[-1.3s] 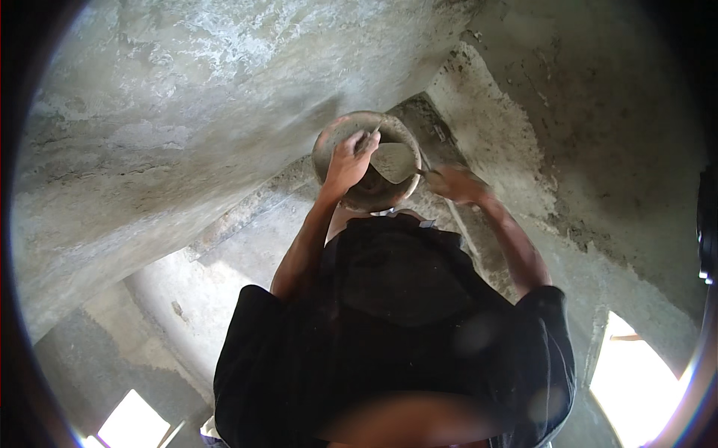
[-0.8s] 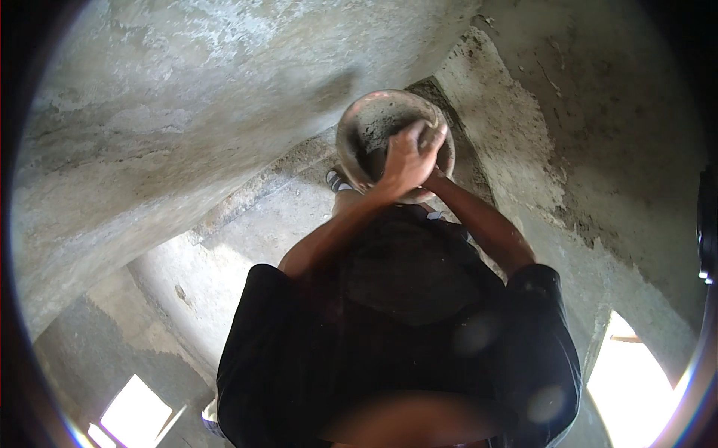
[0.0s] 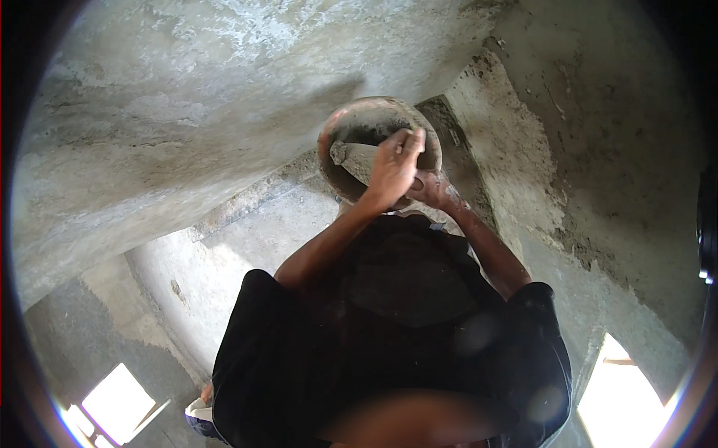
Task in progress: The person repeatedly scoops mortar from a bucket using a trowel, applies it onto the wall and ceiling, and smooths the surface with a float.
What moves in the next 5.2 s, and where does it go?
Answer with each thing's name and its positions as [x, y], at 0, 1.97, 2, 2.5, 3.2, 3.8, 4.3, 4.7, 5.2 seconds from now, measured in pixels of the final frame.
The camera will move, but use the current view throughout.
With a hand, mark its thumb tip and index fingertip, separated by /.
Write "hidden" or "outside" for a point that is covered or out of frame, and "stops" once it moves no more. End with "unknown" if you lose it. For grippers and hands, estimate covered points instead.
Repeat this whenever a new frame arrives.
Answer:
round mortar bucket: [377, 151] [385, 163] [386, 162] [397, 172] [369, 157] [415, 149] [378, 146] [373, 153] [393, 157]
pointed trowel with wooden handle: [365, 164] [458, 147] [444, 152] [393, 161] [359, 164] [448, 168] [568, 33] [585, 5] hidden
left hand: [420, 133]/[420, 151] [389, 142]/[387, 153] [393, 140]/[390, 151] [461, 179]/[456, 170] [449, 162]/[435, 161] [394, 110]/[395, 126] [392, 118]/[388, 131] [374, 118]/[372, 134] [401, 131]/[395, 139]
right hand: [411, 187]/[406, 182] [492, 182]/[492, 169] [474, 191]/[476, 176] [419, 176]/[419, 161] [395, 183]/[393, 169] [462, 202]/[470, 185] [571, 70]/[562, 75] [616, 24]/[604, 21] unknown

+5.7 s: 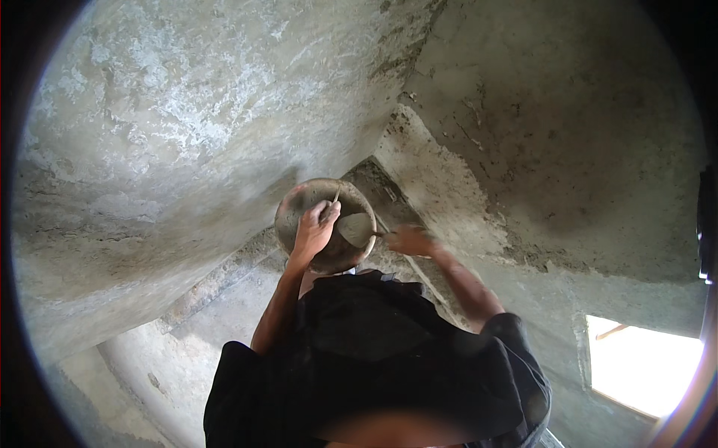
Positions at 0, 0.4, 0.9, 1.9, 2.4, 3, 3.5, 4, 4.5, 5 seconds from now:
round mortar bucket: [326, 225] [335, 229] [344, 239] [342, 222] [320, 240] [326, 234] [356, 234] [352, 243] [334, 213] [353, 216]
pointed trowel with wooden handle: [361, 231] [348, 243] [334, 256] [424, 188] [482, 137] [500, 182] [400, 224] [333, 251] [305, 228] [432, 195]
left hand: [336, 206]/[333, 210] [375, 205]/[363, 206] [408, 221]/[399, 227] [311, 193]/[321, 206] [293, 219]/[302, 229] [309, 210]/[310, 212] [379, 209]/[366, 202] [419, 244]/[408, 242] [366, 202]/[356, 199] [327, 182]/[331, 190]
right hand: [389, 247]/[389, 235] [347, 238]/[347, 234] [369, 253]/[364, 246] [435, 225]/[432, 224] [500, 158]/[490, 163] [513, 207]/[493, 204] [367, 230]/[367, 223] [371, 259]/[366, 250] [369, 245]/[363, 250] [441, 235]/[442, 223]

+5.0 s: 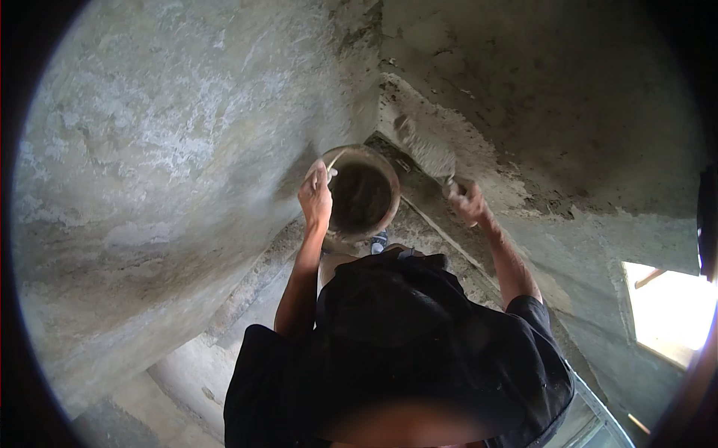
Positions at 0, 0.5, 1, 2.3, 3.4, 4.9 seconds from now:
round mortar bucket: [355, 193] [327, 211] [333, 209] [375, 201] [328, 191] [345, 220]
pointed trowel with wooden handle: [433, 156] [498, 86] [497, 123] [374, 213] [336, 195] [522, 130]
left hand: [320, 166]/[328, 173] [303, 185]/[308, 189] [312, 186]/[317, 194] [438, 203]/[430, 202] [317, 159]/[331, 167] [316, 191]/[326, 201]
right hand: [451, 196]/[451, 183] [535, 107]/[519, 109] [512, 157]/[507, 153] [397, 244]/[397, 234] [363, 220]/[364, 203] [532, 151]/[520, 152]

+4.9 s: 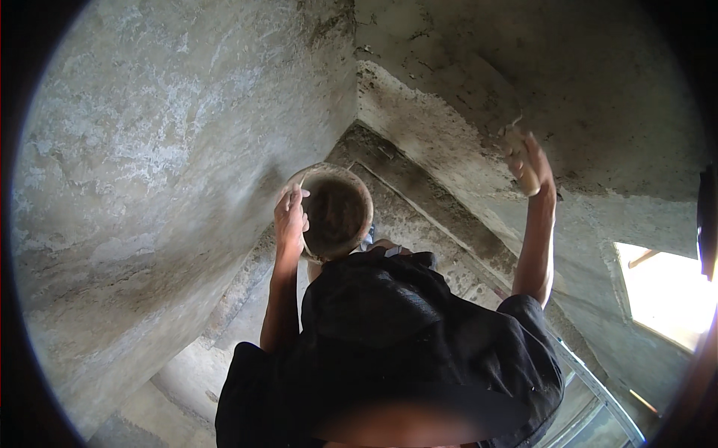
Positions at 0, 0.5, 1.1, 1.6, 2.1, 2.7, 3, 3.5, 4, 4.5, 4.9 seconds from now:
round mortar bucket: [328, 213] [336, 194] [332, 201] [310, 173] [341, 173] [312, 178] [308, 191] [317, 206] [311, 202] [325, 197] [337, 188]
pointed trowel with wooden handle: [507, 112] [351, 208] [334, 185] [315, 159] [363, 188] [374, 179] [418, 130] [450, 83] [479, 77] [332, 182] [337, 192]
left hand: [295, 186]/[307, 194] [347, 173]/[336, 171] [401, 206]/[395, 202] [370, 176]/[372, 174] [313, 125]/[315, 139] [297, 153]/[302, 159] [286, 168]/[293, 177] [295, 182]/[300, 189] [296, 183]/[299, 188] [318, 182]/[313, 189] [337, 202]/[335, 197]
right hand: [519, 133]/[506, 135] [367, 217]/[372, 208] [371, 204]/[369, 195] [354, 195]/[352, 178] [397, 220]/[399, 205] [395, 214]/[401, 192] [426, 165]/[432, 155] [473, 89]/[465, 95] [498, 100]/[486, 108] [353, 212]/[356, 197] [412, 224]/[419, 227]

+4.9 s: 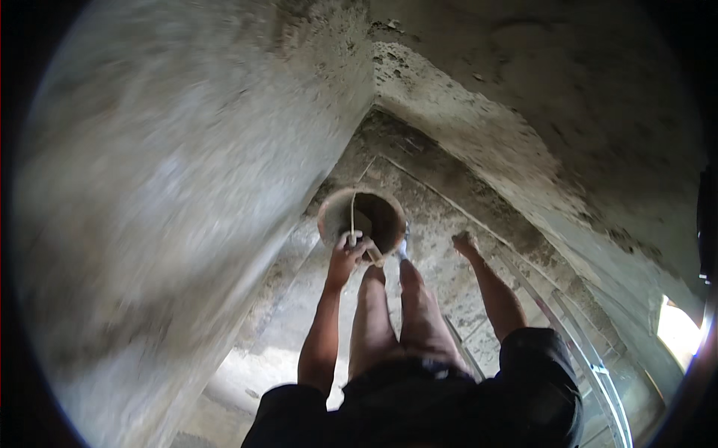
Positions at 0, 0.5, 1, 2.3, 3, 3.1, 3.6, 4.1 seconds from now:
round mortar bucket: [362, 224] [361, 197] [370, 206] [368, 206] [371, 201] [367, 206] [368, 203] [374, 188]
pointed trowel with wooden handle: [362, 228] [361, 197] [366, 205] [365, 204] [368, 200] [363, 205] [365, 202] [375, 187]
rectangular plastering float: hidden [413, 131] [420, 137] [423, 129] [422, 124] [415, 136] [425, 140] [450, 202]
left hand: [364, 245]/[361, 234] [366, 230]/[362, 221] [379, 237]/[372, 230] [385, 235]/[381, 230] [386, 231]/[381, 228] [385, 231]/[381, 229] [382, 230]/[379, 226] [370, 208]/[373, 208]
right hand: [451, 235]/[458, 236] [414, 142]/[419, 133] [430, 149]/[417, 146] [420, 144]/[432, 139] [423, 145]/[423, 137] [422, 153]/[420, 145] [435, 157]/[434, 150] [455, 224]/[456, 216]

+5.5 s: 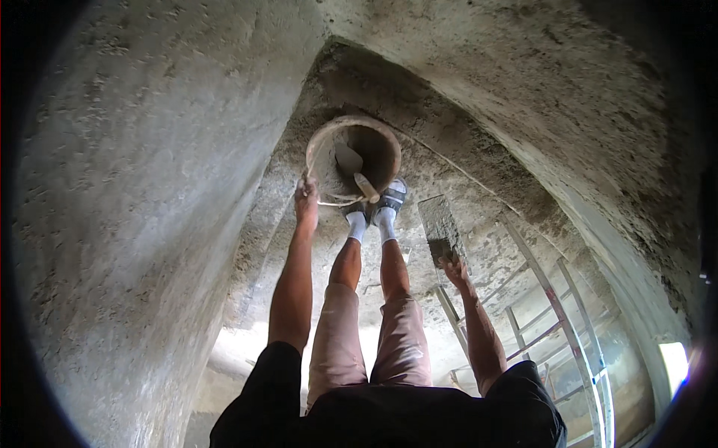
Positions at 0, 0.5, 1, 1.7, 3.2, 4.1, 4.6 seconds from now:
round mortar bucket: [353, 160] [355, 154] [316, 229] [260, 264] [242, 309] [240, 290] [238, 287]
pointed trowel with wooden handle: [351, 166] [357, 158] [325, 246] [256, 280] [238, 333] [235, 317] [226, 295]
rectangular plastering float: [441, 231] [454, 233] [519, 222] [608, 10] hidden hidden hidden
left hand: [309, 179]/[312, 183] [321, 181]/[318, 180] [301, 220]/[301, 239] [239, 271]/[243, 280] [239, 309]/[237, 324] [238, 297]/[240, 313] [246, 299]/[247, 314]
right hand: [439, 259]/[443, 255] [448, 262]/[452, 256] [504, 262]/[509, 253] [624, 97]/[591, 35] unknown

